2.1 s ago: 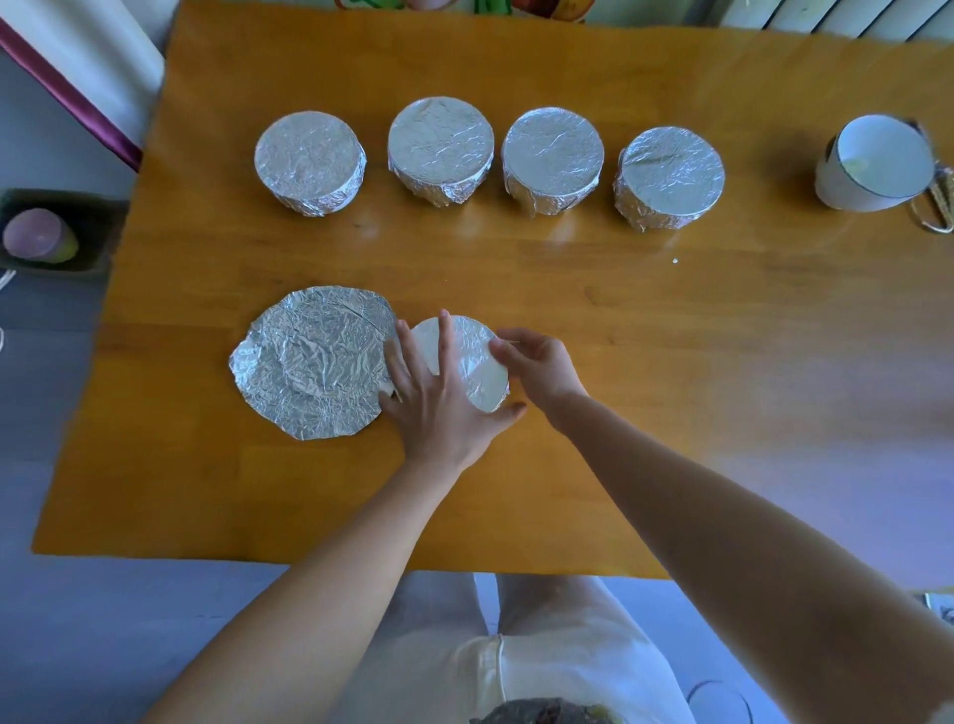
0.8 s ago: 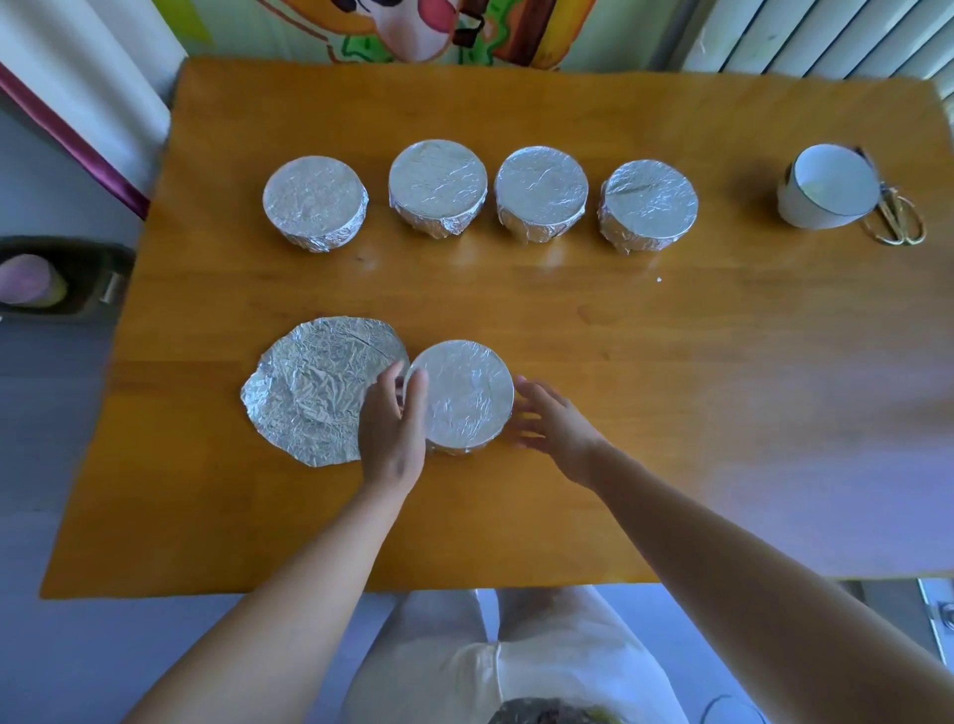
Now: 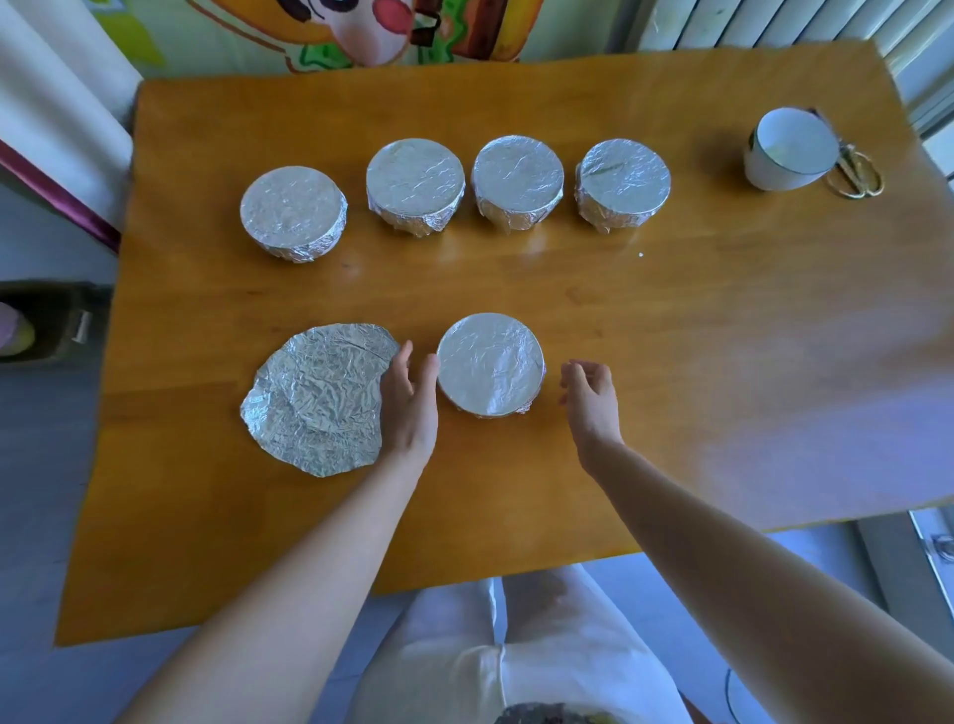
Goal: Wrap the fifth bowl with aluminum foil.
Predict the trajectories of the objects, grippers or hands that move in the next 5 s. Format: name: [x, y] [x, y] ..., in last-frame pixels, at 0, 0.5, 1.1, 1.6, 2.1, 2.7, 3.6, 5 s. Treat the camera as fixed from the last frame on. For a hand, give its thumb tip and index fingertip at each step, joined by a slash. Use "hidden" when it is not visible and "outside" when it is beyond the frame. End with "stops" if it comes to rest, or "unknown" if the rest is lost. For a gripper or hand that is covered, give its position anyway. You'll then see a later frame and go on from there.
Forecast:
foil-covered bowl: [490, 366] [494, 358] [491, 355] [491, 358] [491, 358] [490, 358] [489, 357] [701, 283]
left hand: [431, 350]/[414, 340] [513, 355]/[435, 312] [541, 387]/[501, 313] [540, 387]/[502, 312] [542, 388]/[505, 308] [545, 386]/[501, 310] [552, 383]/[503, 305] [648, 263]/[643, 286]
right hand: [565, 366]/[563, 366] [550, 352]/[537, 345] [537, 363]/[537, 355] [541, 356]/[536, 349] [543, 349]/[533, 347] [534, 342]/[533, 354] [532, 350]/[525, 340] [743, 279]/[728, 288]

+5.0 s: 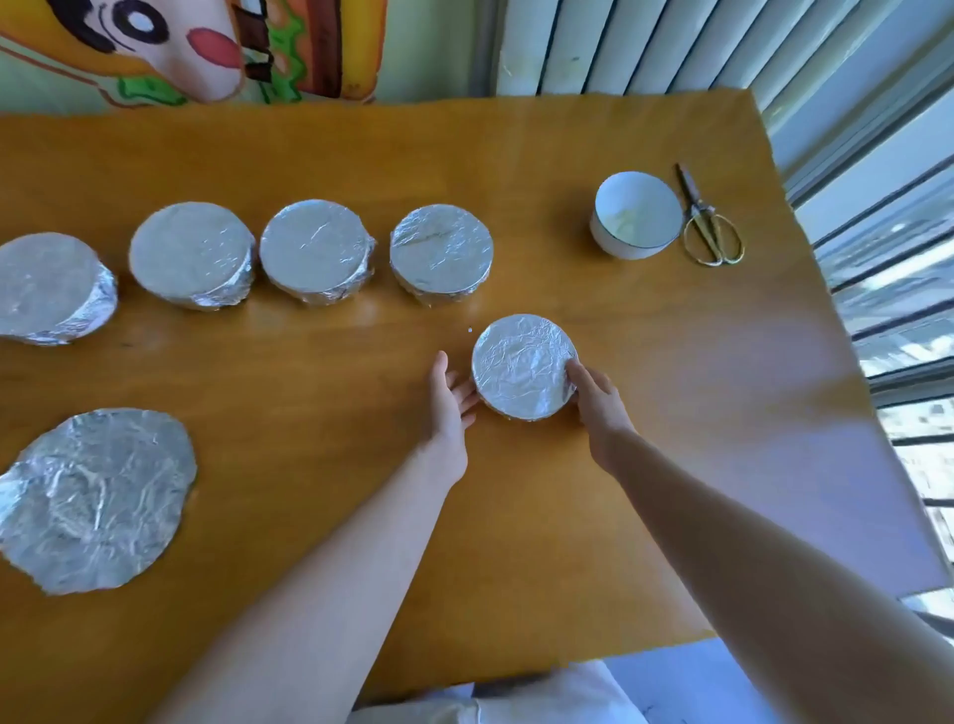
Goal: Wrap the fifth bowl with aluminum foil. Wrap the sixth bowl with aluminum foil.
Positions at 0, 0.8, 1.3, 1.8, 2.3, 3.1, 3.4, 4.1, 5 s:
foil-covered bowl: [525, 367] [547, 266] stops
white bowl with dark rim: [637, 215] [637, 215] [655, 251] [588, 403] [348, 461] [286, 442] stops
round aluminum foil sheet: [95, 499] [95, 499] [95, 499] [95, 499] [95, 499] [144, 480] [157, 514] [161, 509] [155, 514]
left hand: [448, 353]/[463, 369] [494, 269]/[510, 266] [505, 298]/[499, 312] [496, 392]/[514, 407] [255, 505]/[282, 498] [48, 568]/[18, 563] [131, 552]/[102, 516] [143, 563]/[87, 515] [90, 545]/[72, 512]
right hand: [569, 363]/[565, 367] [627, 232]/[604, 267] [659, 293]/[652, 295] [602, 449]/[587, 446] [365, 512]/[356, 510] [173, 522]/[184, 534] [181, 533]/[187, 537] [119, 527]/[123, 482] [138, 507]/[119, 460]

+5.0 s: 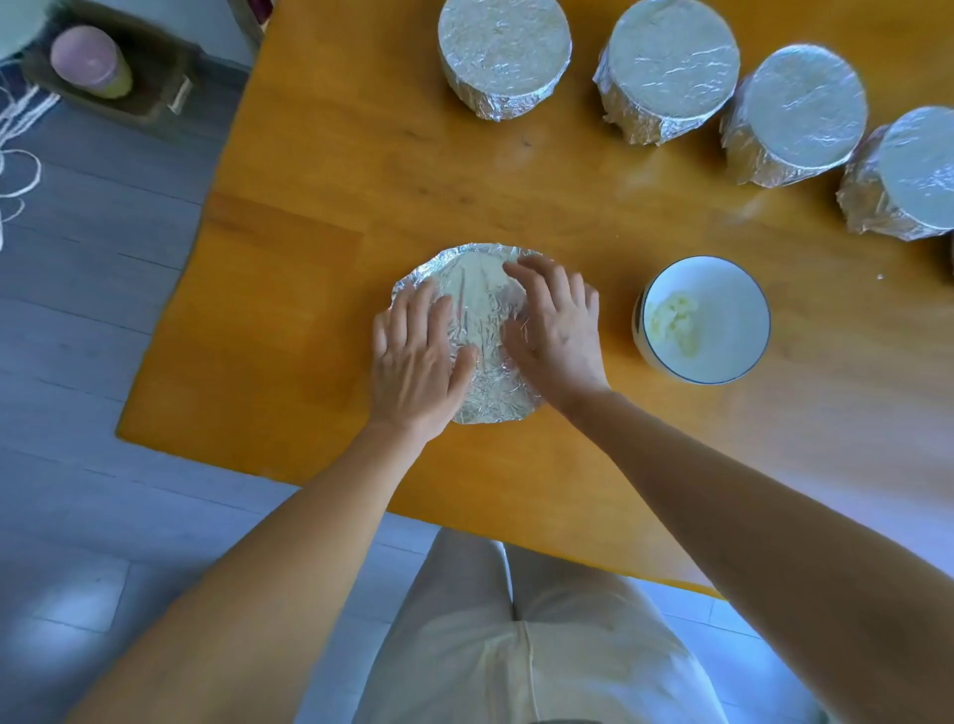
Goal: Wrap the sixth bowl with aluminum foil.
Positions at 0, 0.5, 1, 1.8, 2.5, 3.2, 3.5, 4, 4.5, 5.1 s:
white bowl with dark rim: [704, 319] [704, 319] [704, 319] [704, 319] [704, 319] hidden hidden hidden hidden [689, 333]
round aluminum foil sheet: [480, 331] [486, 318] [484, 313] [501, 334] [489, 388] [646, 288] [691, 317] [680, 325] [669, 324] [666, 327]
left hand: [469, 339]/[442, 299] [488, 342]/[451, 269] [484, 376]/[468, 317] [435, 325]/[391, 311] [430, 397]/[384, 357] [555, 284]/[543, 333] [631, 274]/[610, 316] [629, 280]/[619, 317] [600, 279]/[601, 309] [605, 280]/[616, 309]
right hand: [517, 323]/[516, 269] [494, 352]/[511, 283] [498, 378]/[503, 300] [520, 400]/[521, 339] [545, 370]/[603, 312] [782, 305]/[774, 341] [817, 327]/[827, 362] [793, 288]/[778, 316] [783, 291]/[777, 335] [759, 294]/[744, 341]

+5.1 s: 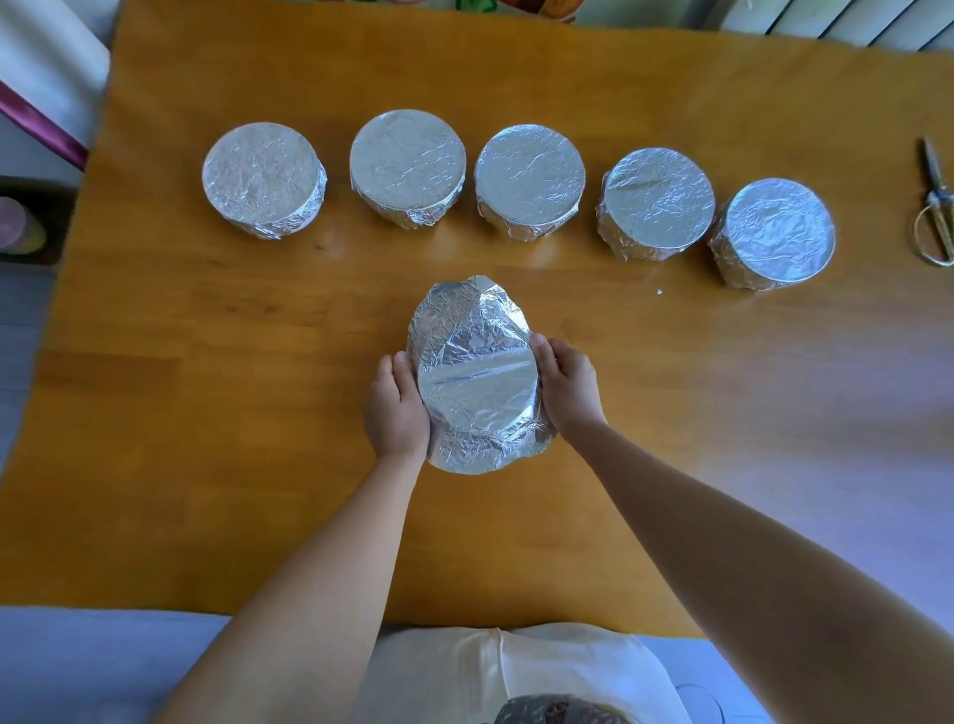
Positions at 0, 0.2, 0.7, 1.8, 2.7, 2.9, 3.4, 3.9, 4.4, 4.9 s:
left hand: [394, 355]/[413, 378] [399, 356]/[419, 381] [365, 360]/[382, 371] [495, 440]/[459, 319] [499, 442]/[442, 315] [499, 436]/[432, 323] [502, 432]/[428, 317] [496, 430]/[423, 332] [492, 431]/[427, 348] [487, 434]/[409, 334]
right hand: [534, 337]/[539, 378] [530, 335]/[526, 376] [541, 332]/[532, 373] [494, 440]/[465, 307] [502, 440]/[483, 297] [497, 441]/[491, 298] [491, 441]/[505, 296] [492, 440]/[498, 326] [489, 440]/[502, 321] [504, 434]/[536, 304]

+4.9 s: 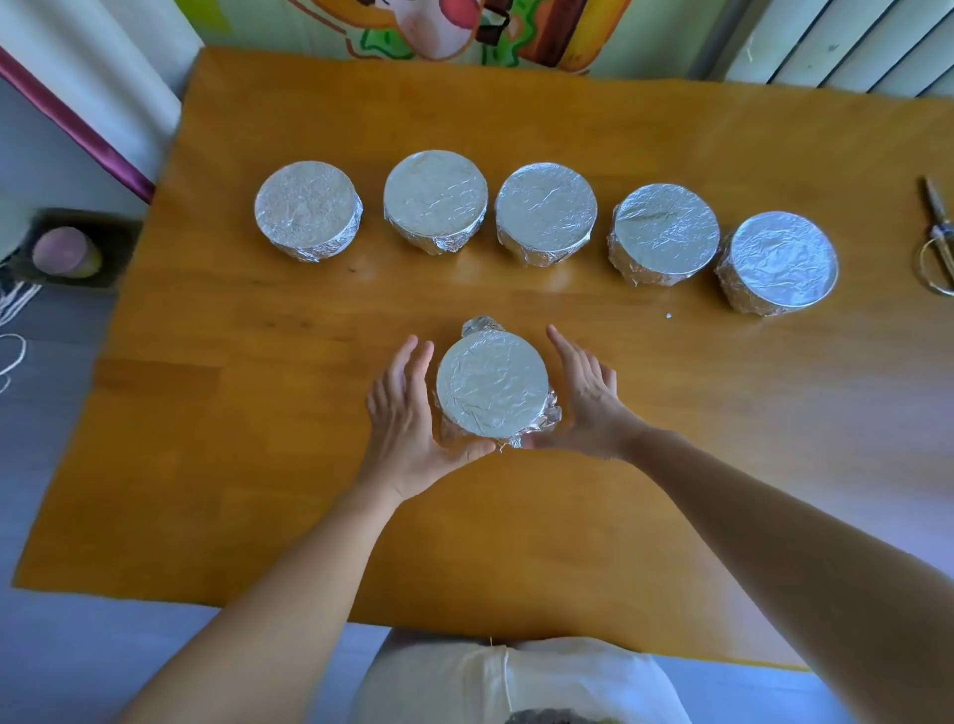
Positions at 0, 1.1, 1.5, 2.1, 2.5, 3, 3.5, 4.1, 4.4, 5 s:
white bowl with dark rim: [492, 385] [484, 411] [483, 406] stops
round aluminum foil sheet: [492, 384] [484, 411] [483, 404] stops
left hand: [502, 439]/[431, 348] [497, 485]/[446, 346] [492, 475]/[442, 355] [509, 468]/[447, 346] [531, 432]/[501, 347] [525, 433]/[503, 351] [522, 447]/[516, 364] [521, 446]/[516, 362] [522, 446]/[523, 362] [520, 444]/[524, 376]
right hand: [518, 442]/[550, 322] [490, 485]/[520, 343] [486, 469]/[510, 360] [484, 463]/[513, 363] [500, 463]/[512, 365] [536, 402]/[518, 379] [526, 401]/[533, 400] [533, 401]/[530, 389] [535, 402]/[536, 400] [529, 431]/[535, 410]

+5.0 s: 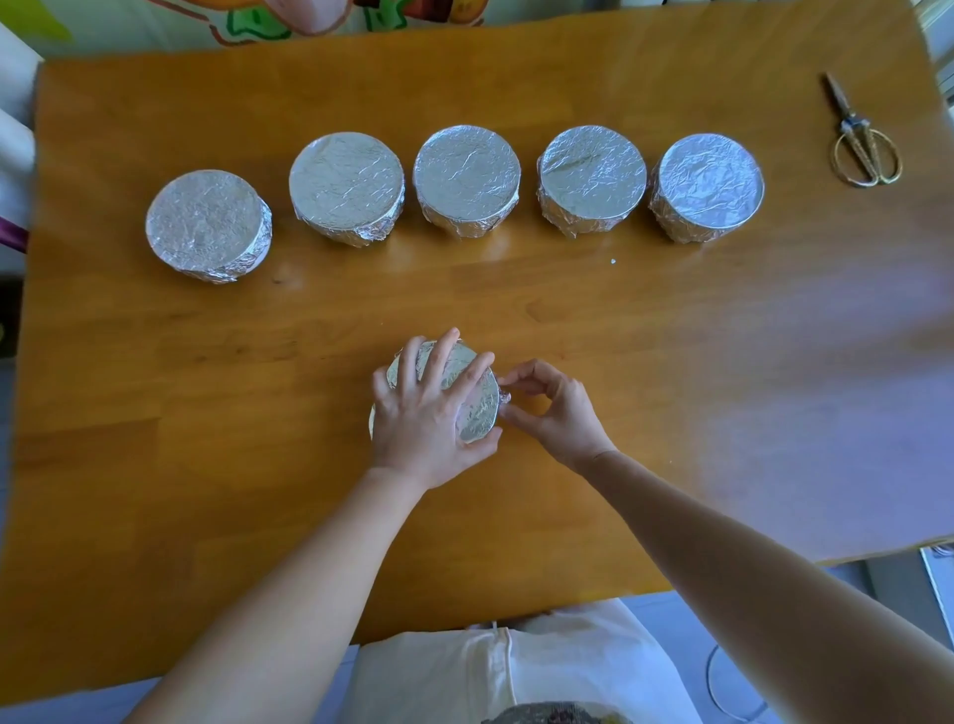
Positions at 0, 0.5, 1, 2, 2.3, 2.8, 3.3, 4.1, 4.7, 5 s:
white bowl with dark rim: [441, 394] [440, 394] [439, 393] [437, 381] [432, 385] [429, 384] [428, 383] [429, 384] [425, 373] [422, 372]
round aluminum foil sheet: [441, 394] [440, 394] [439, 393] [437, 381] [432, 385] [429, 384] [428, 383] [429, 384] [425, 373] [422, 372]
left hand: [493, 424]/[482, 354] [494, 422]/[481, 352] [495, 419]/[478, 348] [505, 389]/[407, 318] [490, 416]/[470, 329] [478, 417]/[464, 335] [477, 420]/[463, 335] [477, 418]/[461, 333] [503, 400]/[438, 305] [496, 399]/[446, 313]
right hand: [499, 409]/[500, 386] [497, 396]/[498, 383] [497, 387]/[495, 380] [472, 348]/[463, 333] [478, 349]/[473, 347] [489, 395]/[490, 382] [491, 392]/[487, 388] [486, 382]/[483, 386] [496, 380]/[478, 360] [492, 381]/[478, 362]

